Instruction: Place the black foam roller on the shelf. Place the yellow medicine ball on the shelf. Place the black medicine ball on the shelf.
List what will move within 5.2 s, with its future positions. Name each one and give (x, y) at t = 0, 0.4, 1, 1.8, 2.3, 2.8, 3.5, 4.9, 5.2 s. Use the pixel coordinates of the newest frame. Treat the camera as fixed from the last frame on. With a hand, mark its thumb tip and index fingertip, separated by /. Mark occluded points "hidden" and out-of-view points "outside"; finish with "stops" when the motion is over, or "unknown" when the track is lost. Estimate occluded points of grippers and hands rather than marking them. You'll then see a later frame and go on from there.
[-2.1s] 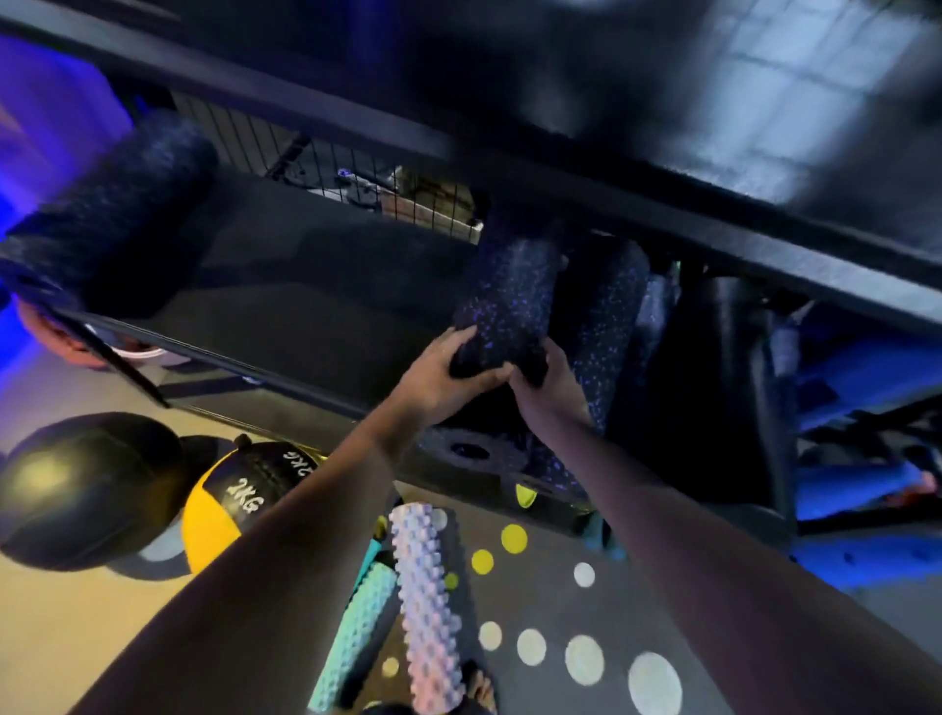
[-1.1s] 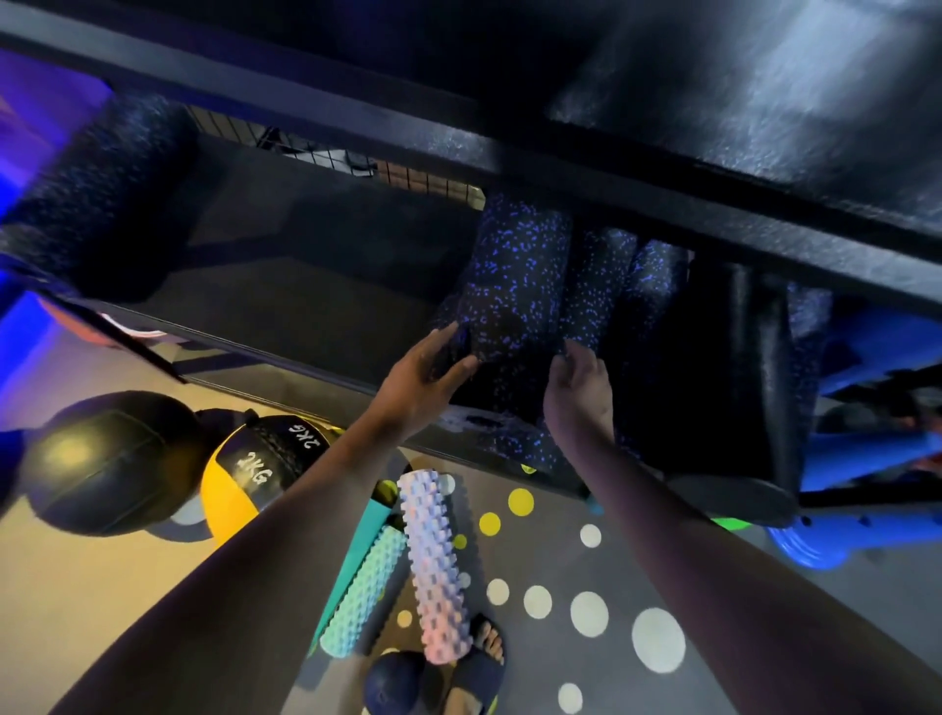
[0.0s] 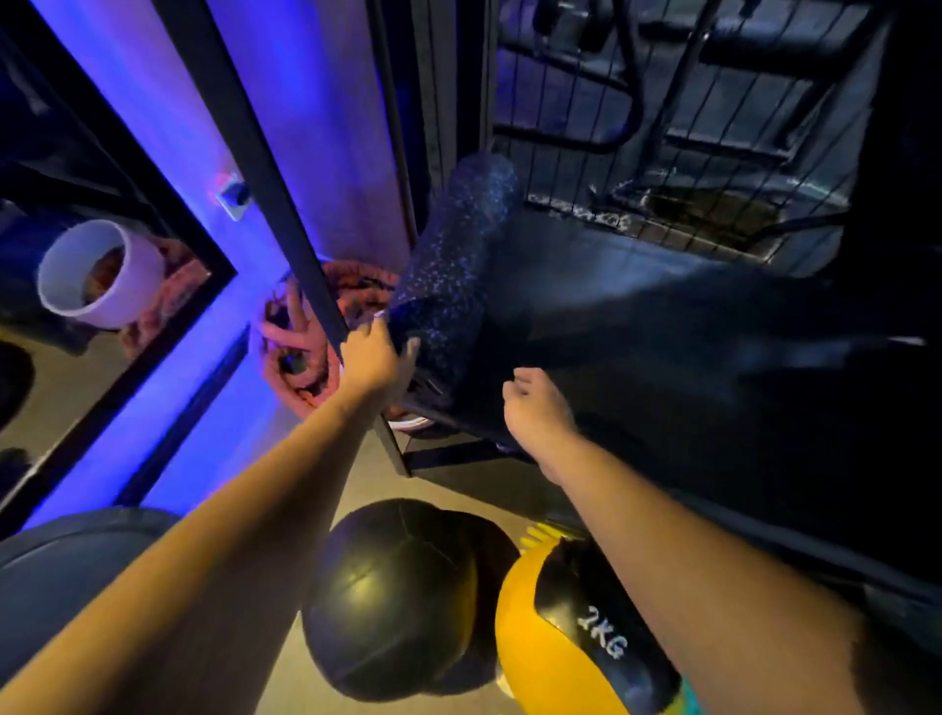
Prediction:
black speckled foam roller: (449, 273) (478, 291) (872, 398) (895, 441) stops
yellow and black 2KG medicine ball: (592, 634) (592, 634) (592, 634) (592, 634) (588, 644) (599, 708) (602, 376) (722, 306) (722, 306)
left hand: (417, 343)/(386, 328) (470, 373)/(425, 368) (937, 545)/(877, 481) (593, 617)/(554, 605) (556, 568)/(542, 571) (539, 629)/(532, 632) (532, 324)/(510, 326) (366, 635)/(318, 593) (327, 563)/(304, 547)
right hand: (509, 380)/(514, 368) (480, 359)/(510, 365) outside (673, 666)/(693, 679) (684, 655)/(667, 665) outside (862, 333)/(820, 352) (530, 655)/(557, 652) (436, 575)/(476, 580)

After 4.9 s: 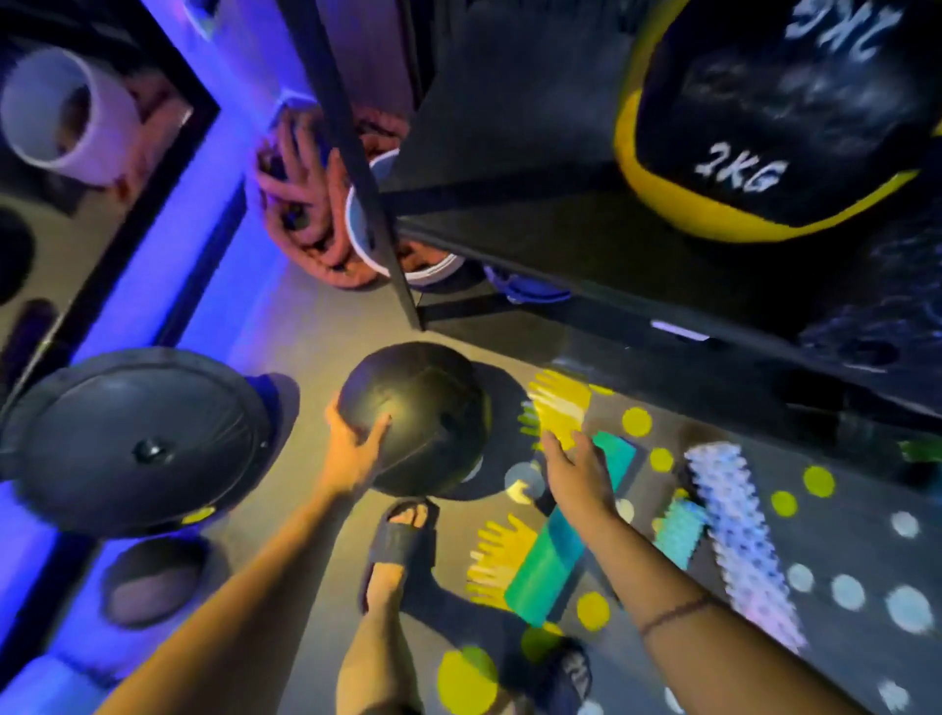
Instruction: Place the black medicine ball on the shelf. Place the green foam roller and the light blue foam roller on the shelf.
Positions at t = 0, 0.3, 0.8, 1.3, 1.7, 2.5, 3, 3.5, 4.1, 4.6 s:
yellow and black 2KG medicine ball: (780, 96) (780, 96) (780, 96) (780, 96) (780, 96) (818, 67) (799, 46) outside stops
black medicine ball: (412, 419) (412, 419) (407, 413) (426, 426) (429, 216) outside outside outside stops
left hand: (404, 418)/(356, 393) (359, 379)/(336, 371) (359, 384)/(358, 392) (352, 389)/(335, 403) (292, 220)/(265, 242) (517, 38)/outside outside (631, 332)/(663, 285) (718, 610)/(687, 565) (589, 560)/(569, 500)
right hand: (545, 435)/(568, 438) (458, 390)/(493, 399) (461, 376)/(485, 408) (520, 384)/(539, 410) (649, 57)/(669, 136) outside (669, 81)/outside (775, 356)/(842, 314) outside/(793, 695) (631, 582)/(659, 593)

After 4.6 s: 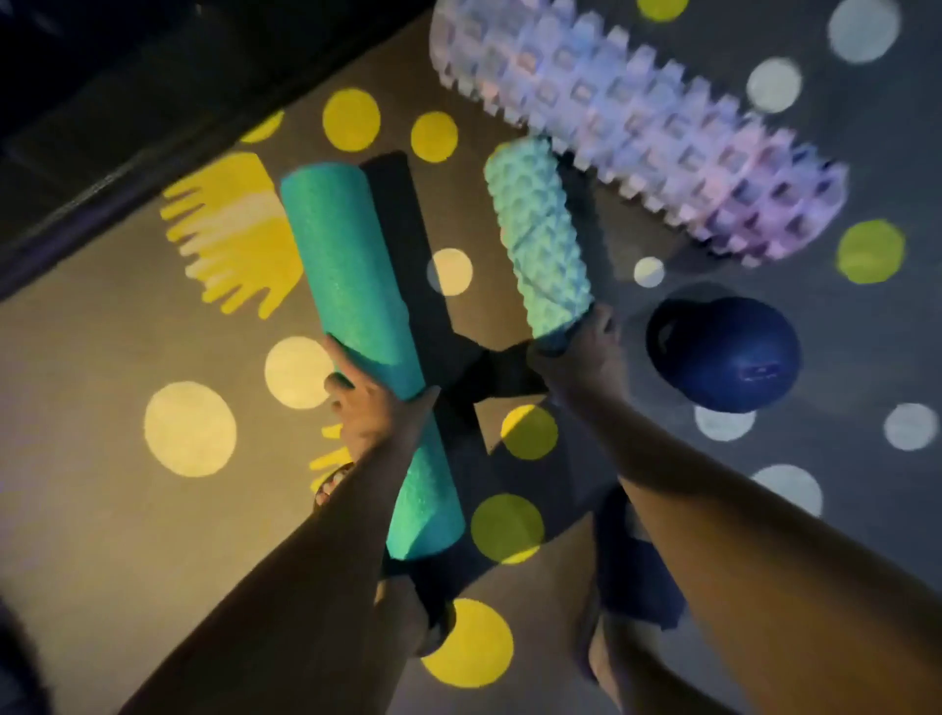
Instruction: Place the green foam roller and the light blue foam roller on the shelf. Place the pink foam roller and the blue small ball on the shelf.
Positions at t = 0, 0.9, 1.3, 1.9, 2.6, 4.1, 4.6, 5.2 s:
pink knobbly foam roller: (636, 118) (636, 118) (636, 118) (636, 118) (636, 118) (614, 107) (755, 16) hidden
small dark blue ball: (734, 354) (734, 354) hidden hidden hidden (745, 323) hidden hidden

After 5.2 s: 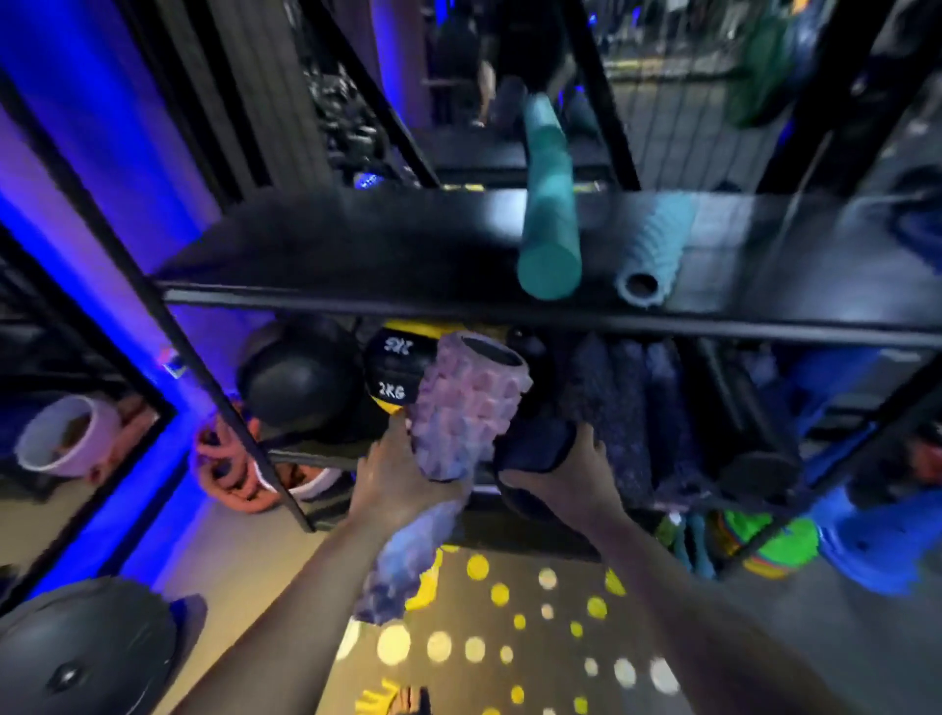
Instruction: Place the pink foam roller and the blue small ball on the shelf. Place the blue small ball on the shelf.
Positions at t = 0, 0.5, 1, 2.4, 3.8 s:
pink knobbly foam roller: (439, 472) (404, 343) (483, 281) (505, 235) (505, 235)
small dark blue ball: (539, 466) (535, 291) (601, 208) (545, 230) (258, 242)
left hand: (471, 487)/(417, 422) (431, 250)/(402, 236) (503, 168)/(455, 191) (421, 265)/(408, 257) (195, 291)/(213, 276)
right hand: (500, 480)/(567, 431) (490, 294)/(567, 248) (560, 193)/(640, 171) (511, 222)/(562, 190) (220, 239)/(269, 209)

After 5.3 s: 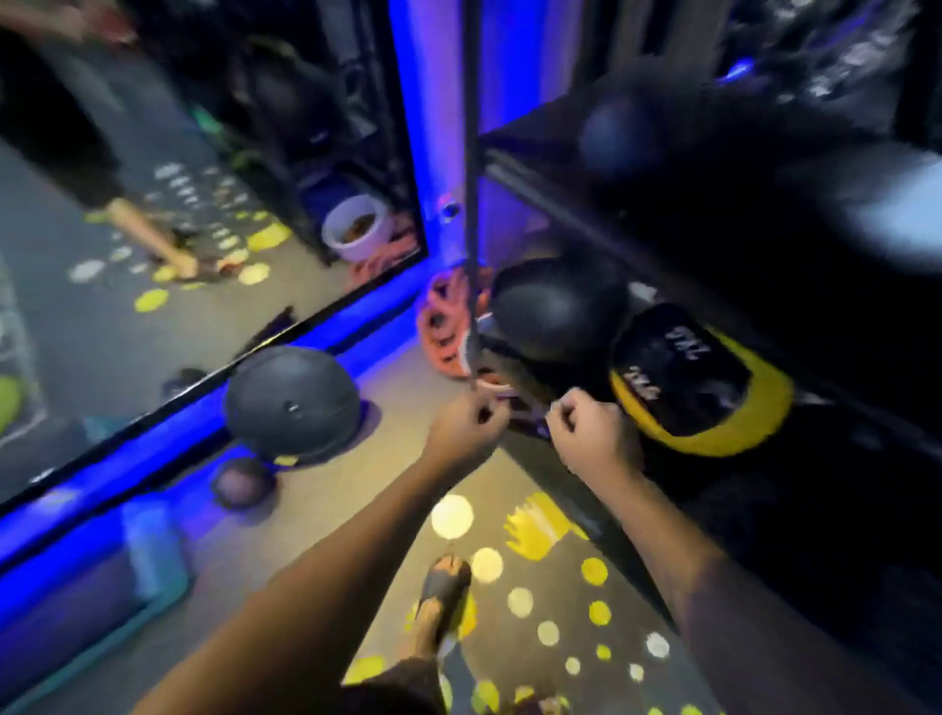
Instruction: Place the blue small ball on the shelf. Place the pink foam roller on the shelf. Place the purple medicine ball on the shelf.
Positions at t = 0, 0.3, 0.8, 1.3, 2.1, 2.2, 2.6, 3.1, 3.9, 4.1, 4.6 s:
pink knobbly foam roller: outside outside outside outside (890, 256) (896, 255) (867, 234) hidden hidden hidden hidden
purple and black medicine ball: (241, 484) (241, 484) (241, 484) (241, 484) (241, 484) (241, 484) (241, 484) (241, 484) (241, 484) (241, 484) (223, 472)
left hand: (507, 408)/(493, 434) (374, 452)/(370, 474) (611, 352)/(615, 317) (782, 342)/(785, 310) (861, 312)/(888, 197) (844, 315)/(913, 212) (780, 283)/(814, 185) (208, 528)/(206, 506) (157, 491)/(155, 491) (194, 476)/(191, 488) (196, 449)/(203, 455)
right hand: (553, 409)/(561, 426) (433, 442)/(443, 446) (736, 371)/(768, 356) outside outside/(926, 286) outside outside (313, 438)/(317, 430) (184, 490)/(224, 477) (221, 471)/(248, 474) (215, 450)/(244, 453)

